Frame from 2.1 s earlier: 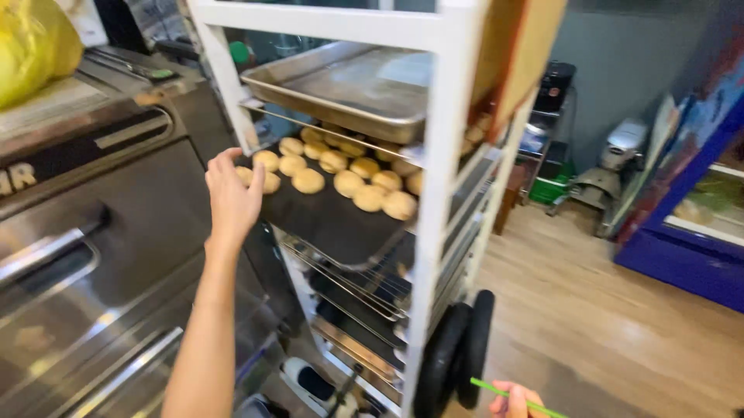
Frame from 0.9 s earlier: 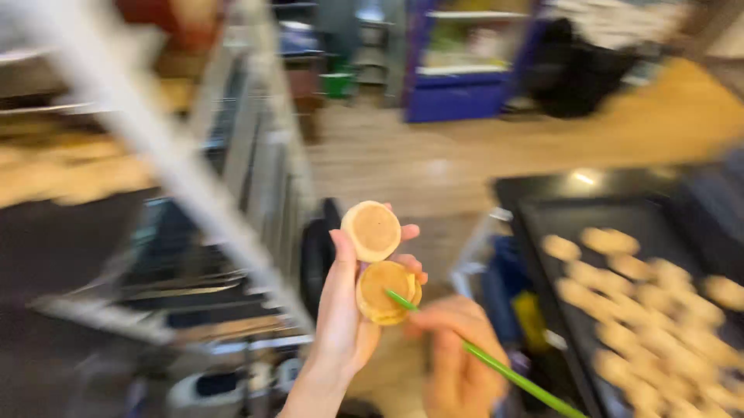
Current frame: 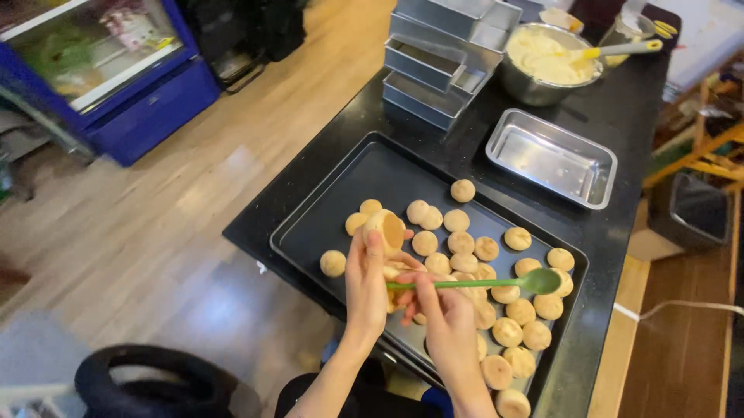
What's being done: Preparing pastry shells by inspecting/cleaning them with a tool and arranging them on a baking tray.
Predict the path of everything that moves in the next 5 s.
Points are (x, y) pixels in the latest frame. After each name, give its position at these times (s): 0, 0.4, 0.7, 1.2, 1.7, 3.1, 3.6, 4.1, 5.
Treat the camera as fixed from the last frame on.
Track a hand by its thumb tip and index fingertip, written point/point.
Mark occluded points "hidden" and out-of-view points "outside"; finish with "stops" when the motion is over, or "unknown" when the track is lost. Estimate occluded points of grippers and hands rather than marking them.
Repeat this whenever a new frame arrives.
green long-handled spoon: (477, 283) (456, 256) (456, 263) (441, 248) (436, 255) (419, 263) (461, 260) (494, 256) (571, 316)
round golden pastry shell: (385, 231) (363, 198) (376, 231) (386, 254) (442, 216) (430, 179) stops
round golden pastry shell: (393, 288) (361, 227) (351, 233) (359, 260) (367, 221) (386, 214) (392, 215) (399, 229) hidden
left hand: (371, 232)/(391, 223) (335, 174)/(377, 183) (348, 180)/(384, 190) (366, 207)/(390, 225) (360, 175)/(387, 189) (387, 201)/(404, 202) (402, 228)/(409, 201) (406, 256)/(412, 214) (442, 274)/(417, 248)
right hand: (417, 284)/(398, 284) (425, 233)/(400, 227) (413, 221)/(398, 216) (404, 232)/(387, 230) (407, 233)/(390, 228) (418, 244)/(404, 230) (425, 238)/(408, 232) (438, 237)/(420, 244) (521, 311)/(499, 311)

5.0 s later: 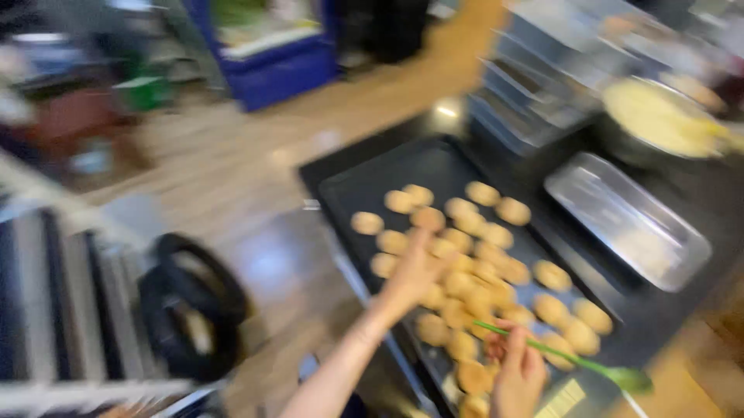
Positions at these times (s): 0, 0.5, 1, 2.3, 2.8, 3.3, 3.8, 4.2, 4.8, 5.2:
green long-handled spoon: (564, 354) (274, 267) (158, 315) outside (488, 363) (548, 272) (478, 211) (478, 245) (375, 276) (185, 338)
round golden pastry shell: hidden hidden hidden (115, 361) (417, 264) (455, 195) (434, 194) (428, 227) hidden hidden
round golden pastry shell: hidden hidden hidden outside (418, 314) (453, 218) hidden hidden hidden hidden
left hand: (451, 260)/(439, 232) outside outside (44, 402)/(124, 350) (393, 264)/(426, 269) (447, 184)/(460, 193) (432, 170)/(444, 196) (429, 204)/(431, 218) (272, 263)/(276, 249) outside
right hand: (515, 329)/(494, 323) (243, 287)/(237, 297) (124, 337)/(121, 350) outside (431, 325)/(425, 319) (513, 235)/(495, 231) (440, 190)/(436, 190) (450, 224)/(445, 226) (365, 262)/(360, 262) (164, 308)/(166, 306)

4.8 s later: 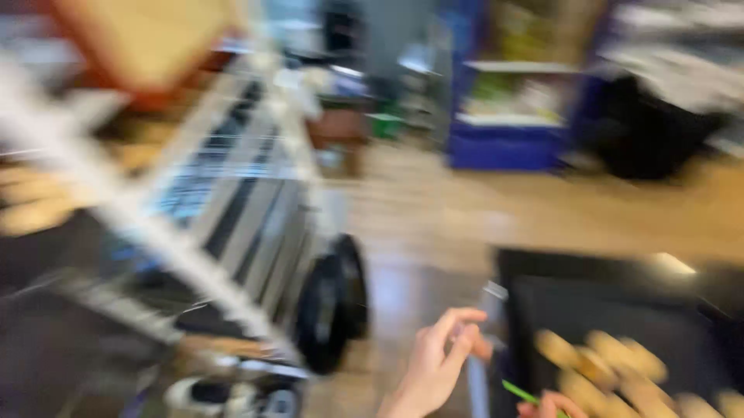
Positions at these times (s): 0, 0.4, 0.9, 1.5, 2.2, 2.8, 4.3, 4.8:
green long-handled spoon: (529, 398) (340, 328) (298, 317) outside outside outside hidden hidden
round golden pastry shell: hidden hidden hidden (230, 298) outside (735, 403) hidden hidden
round golden pastry shell: hidden hidden hidden (212, 357) outside hidden hidden hidden
left hand: (469, 328)/(474, 315) (13, 225)/outside (69, 222)/(44, 183) (189, 291)/(253, 297) outside (730, 363)/outside (37, 218)/(44, 193) (126, 108)/(135, 94)
right hand: (527, 376)/(517, 371) (342, 296)/(343, 294) (274, 310)/(275, 306) (242, 403)/(240, 393) outside outside unknown

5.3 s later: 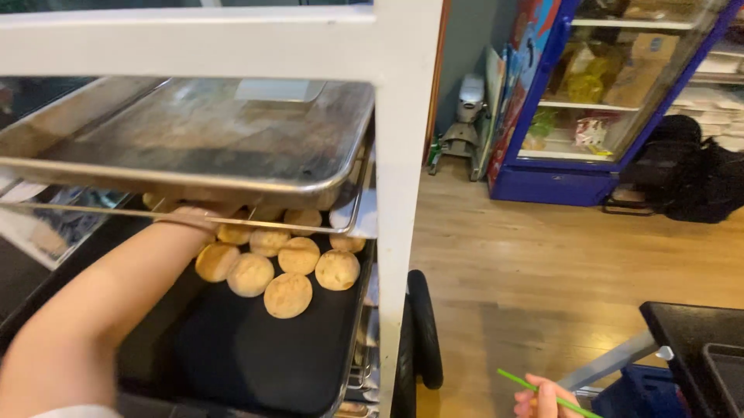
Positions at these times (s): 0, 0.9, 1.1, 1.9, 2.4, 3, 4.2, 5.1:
green long-handled spoon: (556, 398) (548, 393) (575, 407) outside outside outside (628, 417) outside
round golden pastry shell: hidden (344, 283) (332, 271) outside outside outside hidden hidden
left hand: (327, 196)/(324, 175) (347, 299)/(346, 257) (331, 279)/(323, 244) outside outside outside (604, 412)/(591, 392) (272, 305)/(258, 274)
right hand: (548, 386)/(534, 381) (493, 377)/(475, 371) (515, 390)/(496, 384) outside outside outside (604, 407)/(591, 401) outside

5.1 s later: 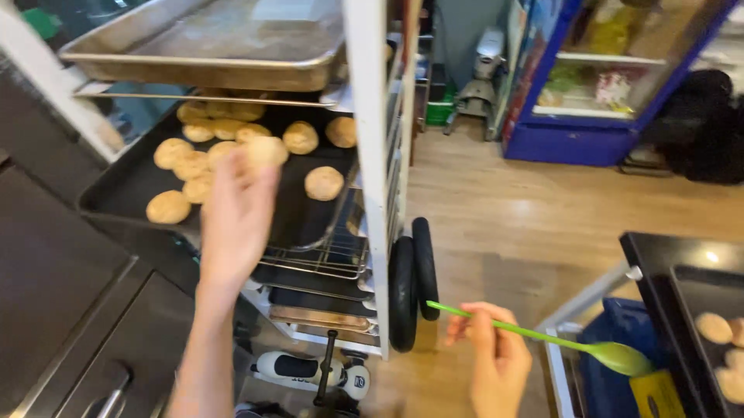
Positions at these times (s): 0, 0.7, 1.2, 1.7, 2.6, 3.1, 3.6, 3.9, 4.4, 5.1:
green long-handled spoon: (538, 334) outside outside outside outside (662, 374) (471, 319) (477, 325) outside outside
round golden pastry shell: (264, 153) outside outside outside outside stops
round golden pastry shell: hidden hidden hidden hidden hidden hidden hidden hidden (506, 277) outside
round golden pastry shell: hidden hidden hidden hidden hidden hidden hidden hidden (486, 337) outside
left hand: (270, 179)/(260, 161) outside outside outside outside (243, 206)/(215, 199) (259, 218)/(234, 163) (285, 198)/(261, 156) (460, 282)/(487, 258) outside
right hand: (476, 315)/(463, 309) outside outside outside outside unknown

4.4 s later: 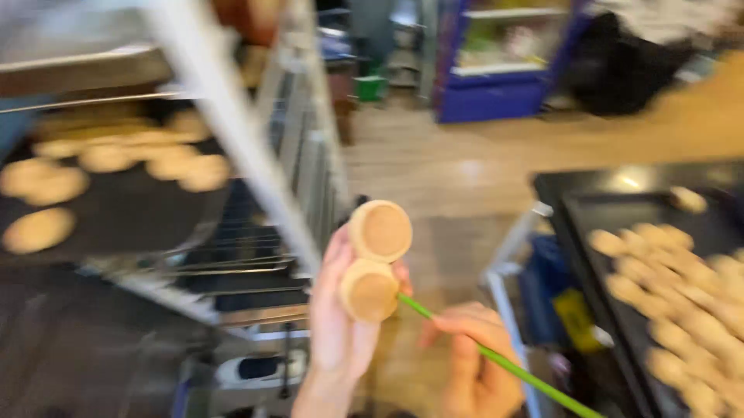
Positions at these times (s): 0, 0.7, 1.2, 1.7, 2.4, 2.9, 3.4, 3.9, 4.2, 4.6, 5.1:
green long-handled spoon: (502, 361) outside outside outside hidden hidden (414, 258) (583, 325) outside outside outside
round golden pastry shell: (380, 231) (725, 266) outside (715, 214) hidden hidden hidden hidden hidden hidden hidden
round golden pastry shell: (369, 290) (693, 297) hidden hidden hidden hidden hidden hidden hidden hidden hidden
round golden pastry shell: hidden hidden hidden hidden hidden hidden (32, 170) (425, 212) (685, 248) (717, 265) outside
round golden pastry shell: hidden hidden hidden hidden hidden hidden (62, 184) (431, 271) (665, 300) (699, 300) hidden
left hand: (336, 244)/(363, 217) (704, 263)/(705, 256) (738, 198)/outside (723, 188)/(728, 220) (511, 209)/(510, 212) (89, 188)/outside (78, 183)/(42, 178) (387, 212)/(441, 209) (651, 231)/(683, 244) (702, 248)/(713, 263) outside
right hand: (469, 323)/(451, 312) outside/(738, 310) outside outside/(739, 215) unknown

